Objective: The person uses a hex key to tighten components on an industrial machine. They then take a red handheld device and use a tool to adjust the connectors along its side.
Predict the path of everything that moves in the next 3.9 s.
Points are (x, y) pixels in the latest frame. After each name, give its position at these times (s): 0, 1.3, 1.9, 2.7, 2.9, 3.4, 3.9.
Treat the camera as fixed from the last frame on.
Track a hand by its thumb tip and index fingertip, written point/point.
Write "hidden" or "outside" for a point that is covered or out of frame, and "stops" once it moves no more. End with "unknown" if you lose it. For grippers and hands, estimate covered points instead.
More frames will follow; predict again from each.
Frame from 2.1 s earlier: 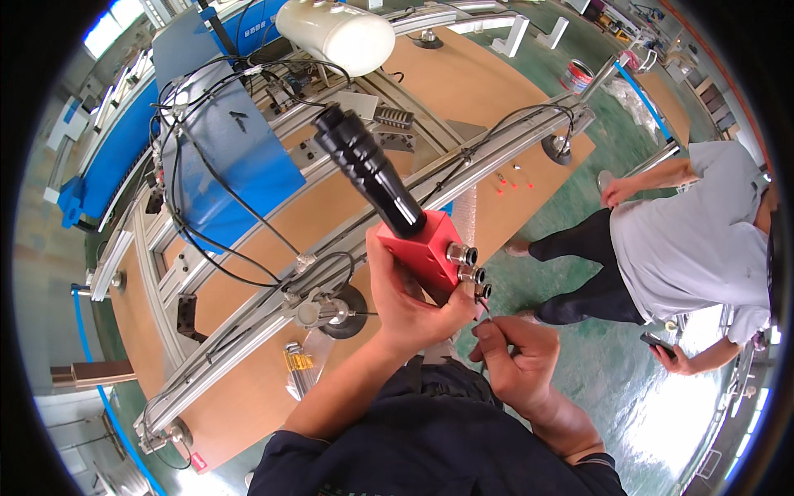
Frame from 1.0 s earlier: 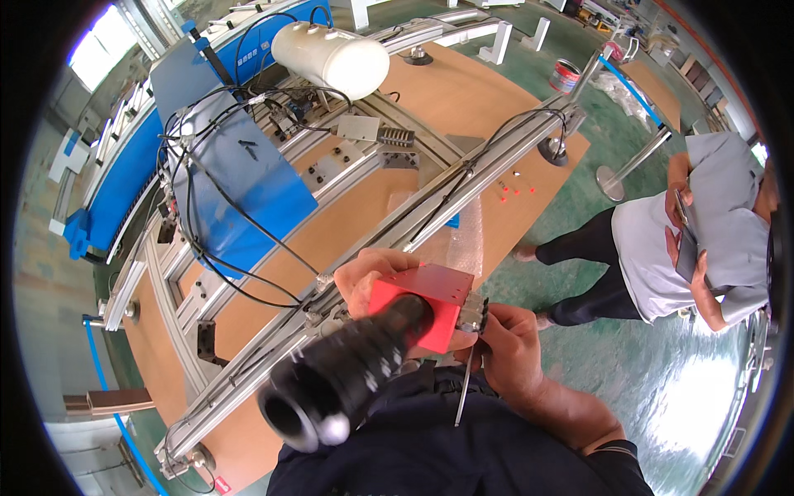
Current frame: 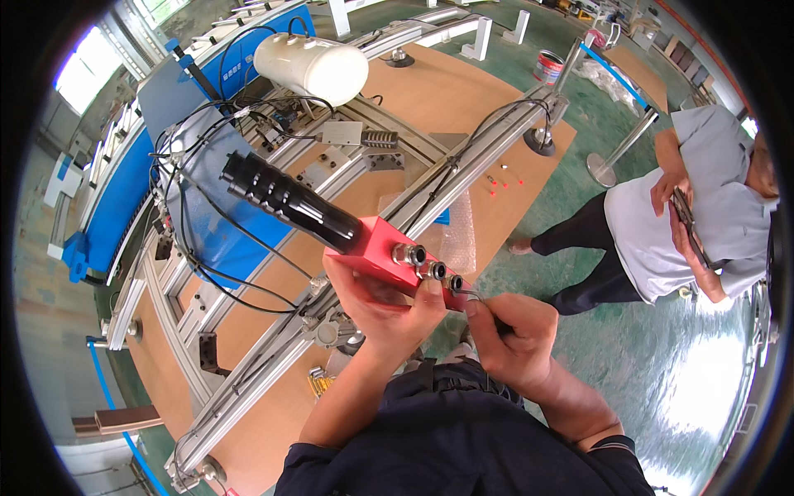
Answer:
red manifold block with black cylinder: (372, 250) (437, 255) (404, 258) (400, 266) stops
silver hex key: (481, 301) (480, 253) (471, 313) (506, 315) (500, 312) (496, 318) (506, 311)
small metal screw plug: hidden hidden (450, 309) (437, 318) stops
left hand: (439, 278)/(360, 230) (462, 283)/(441, 235) (432, 281)/(404, 242) (423, 285)/(404, 249) stops
right hand: (475, 305)/(486, 325) (491, 256)/(491, 207) (461, 319)/(465, 313) (548, 301)/(544, 302) (544, 299)/(541, 300) (536, 304)/(538, 319) (540, 305)/(543, 315)

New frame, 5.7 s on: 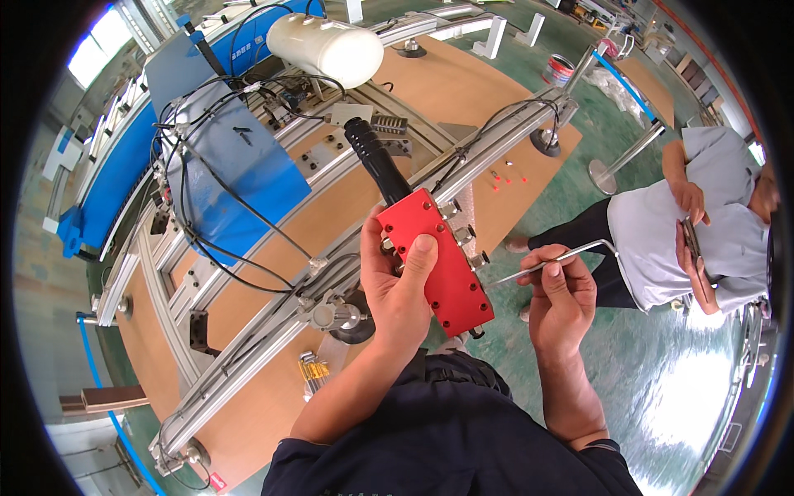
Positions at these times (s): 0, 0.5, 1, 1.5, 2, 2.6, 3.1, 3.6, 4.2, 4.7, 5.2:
red manifold block with black cylinder: (424, 238) (419, 238) (416, 240) (414, 242) (424, 247) (408, 245) (405, 247) (402, 248) (399, 252) (424, 216) (431, 200)
silver hex key: (556, 259) (548, 262) (538, 270) (526, 275) (535, 265) (541, 265) (543, 281) (539, 281) (533, 258) (534, 215) (498, 202)
small metal screw plug: hidden hidden (470, 293) (457, 294) (461, 294) (466, 294) (472, 301) (469, 299) (504, 276) (514, 215) (481, 212)
left hand: (422, 239)/(390, 206) (417, 241)/(382, 206) (414, 244)/(377, 209) (416, 247)/(380, 214) (421, 247)/(392, 216) (405, 246)/(384, 215) (398, 249)/(388, 220) (392, 248)/(391, 219) (375, 257)/(396, 217) (408, 216)/(416, 193) (417, 199)/(426, 193)
right hand: (555, 260)/(540, 256) (556, 257)/(540, 244) (541, 263)/(526, 244) (525, 270)/(519, 267) (525, 273)/(523, 251) (509, 277)/(512, 246) (504, 283)/(507, 250) (513, 281)/(514, 241) (534, 260)/(524, 241) (525, 225)/(524, 221) (485, 215)/(484, 216)

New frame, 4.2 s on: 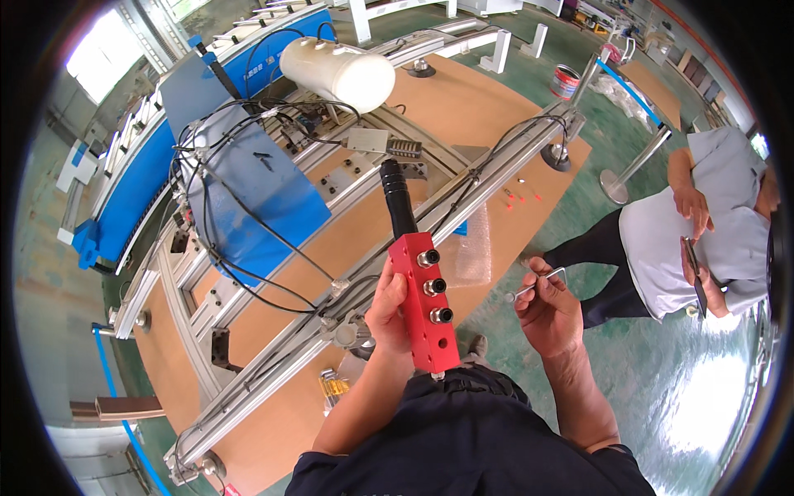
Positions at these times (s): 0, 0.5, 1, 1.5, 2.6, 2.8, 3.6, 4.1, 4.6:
red manifold block with black cylinder: (418, 275) (440, 240) (447, 223) (432, 225) (425, 253) (414, 262) (395, 271) stops
silver hex key: (541, 279) (546, 232) (511, 219) (504, 220) stops
metal push-in air fitting: (507, 192) (507, 192) (507, 192) (511, 204) (482, 203) (451, 248) (398, 320) (381, 319) (393, 325)
small metal screw plug: (515, 296) (527, 233) (495, 230) stops
left hand: (396, 281)/(414, 241) (426, 241)/(433, 217) (434, 223)/(441, 217) (418, 224)/(426, 216) (417, 253)/(412, 231) (404, 261)/(401, 237) (390, 278)/(361, 241) stops
right hand: (546, 277)/(536, 260) (538, 241)/(538, 237) (499, 232)/(499, 234) (506, 221)/(508, 228) (498, 280)/(495, 262) (482, 310)/(480, 288) (467, 333)/(471, 311) (454, 332)/(465, 314) (452, 331)/(470, 323)

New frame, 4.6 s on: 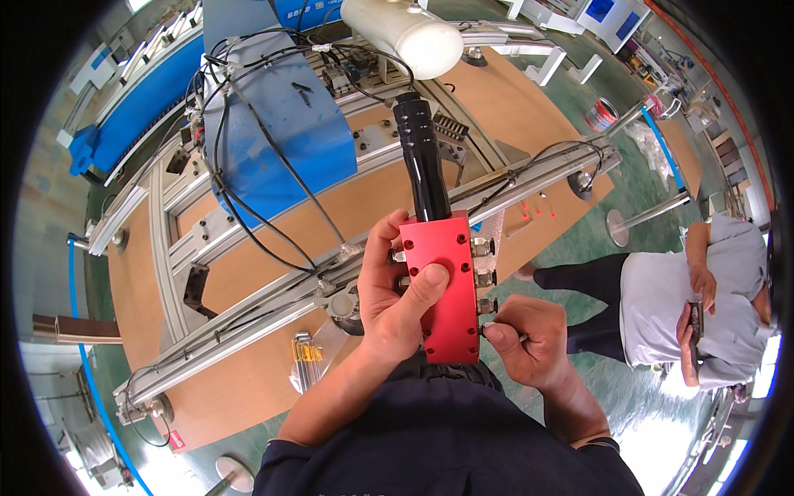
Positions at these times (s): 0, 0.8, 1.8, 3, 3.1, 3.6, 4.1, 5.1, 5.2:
red manifold block with black cylinder: (439, 258) (434, 259) (435, 259) (429, 264) (432, 263) (433, 268) (435, 275) stops
metal push-in air fitting: (486, 330) (484, 322) (481, 318) (470, 317) (472, 318) (468, 319) (467, 322) stops
left hand: (437, 267)/(405, 211) (431, 264)/(404, 216) (433, 265)/(406, 220) (431, 267)/(401, 225) (432, 269)/(403, 227) (434, 272)/(407, 231) (435, 275)/(413, 238) (431, 267)/(424, 247) (431, 268)/(424, 250)
right hand: (480, 334)/(496, 328) (482, 327)/(492, 322) (481, 322)/(485, 320) (476, 312)/(474, 316) (473, 314)/(475, 315) (468, 322)/(466, 322) stops

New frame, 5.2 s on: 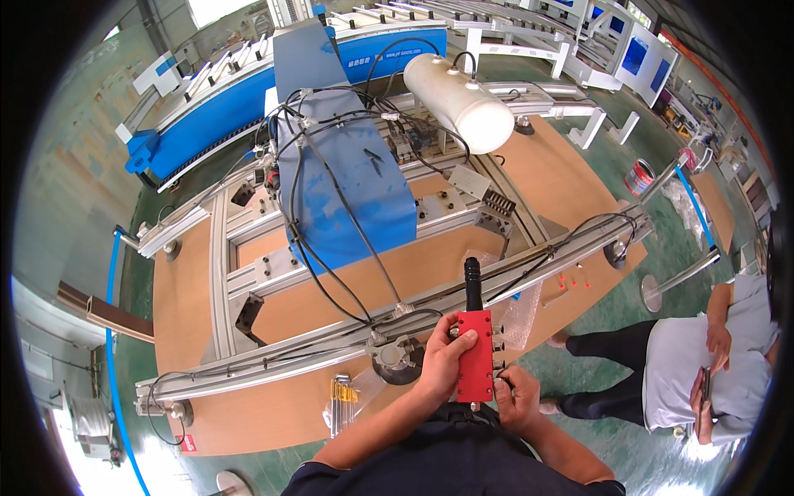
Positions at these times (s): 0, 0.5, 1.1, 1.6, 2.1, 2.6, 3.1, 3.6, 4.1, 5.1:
red manifold block with black cylinder: (474, 337) (477, 341) (469, 320) (510, 309) (519, 315) (507, 330) (477, 325) (512, 314) (528, 283) (506, 266)
silver hex key: (555, 298) (555, 298) (555, 298) (555, 298) (555, 298) (555, 298) (555, 298) (555, 298) (555, 298) (549, 319)
metal push-in air fitting: (496, 382) (499, 387) (498, 364) (545, 347) hidden hidden hidden hidden hidden hidden
small metal screw plug: (544, 304) (544, 304) (544, 304) (544, 304) (544, 304) (544, 304) (544, 304) (544, 304) (544, 304) (540, 325)
left hand: (474, 331)/(469, 314) (475, 340)/(464, 313) (464, 315)/(459, 293) (487, 335)/(489, 290) (519, 375)/(522, 320) (527, 388)/(531, 332) (502, 365)/(482, 323) (512, 345)/(493, 312) (535, 293)/(529, 295) (516, 272)/(502, 274)
right hand: (496, 382)/(501, 384) (499, 386)/(493, 389) (495, 390)/(495, 367) (550, 361)/(512, 362) (558, 361)/(511, 361) (547, 376)/(507, 368) (492, 395)/(500, 366) (512, 375)/(515, 362) (554, 319)/(552, 322) (556, 310)/(558, 314)

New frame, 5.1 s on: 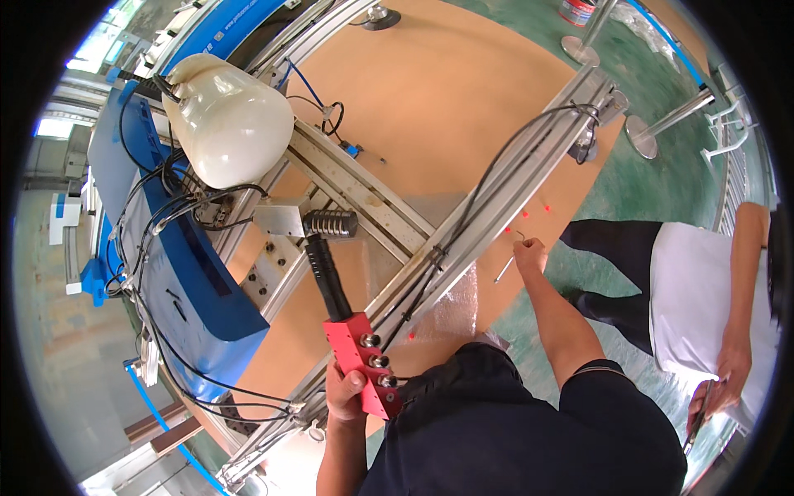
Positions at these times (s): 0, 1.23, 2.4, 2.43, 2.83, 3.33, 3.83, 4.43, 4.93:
red manifold block with black cylinder: (356, 347) (364, 462) (315, 447) (313, 447) (284, 456) (272, 450) (327, 466) (344, 438) (293, 426)
silver hex key: (507, 265) outside outside outside outside outside (387, 478) outside (365, 461)
small metal screw plug: (496, 280) outside outside outside outside hidden hidden hidden hidden
left hand: (356, 381)/(367, 339) (368, 483)/(383, 457) (332, 470)/(328, 433) (329, 470)/(325, 433) (296, 475)/(299, 442) (284, 469)/(280, 435) (320, 486)/(342, 455) (356, 457)/(348, 430) (305, 444)/(310, 420)
right hand: (517, 244)/(522, 245) outside (394, 485)/(388, 477) (394, 486)/(388, 477) outside/(388, 495) outside (427, 443)/(417, 432) outside (405, 461)/(394, 459)

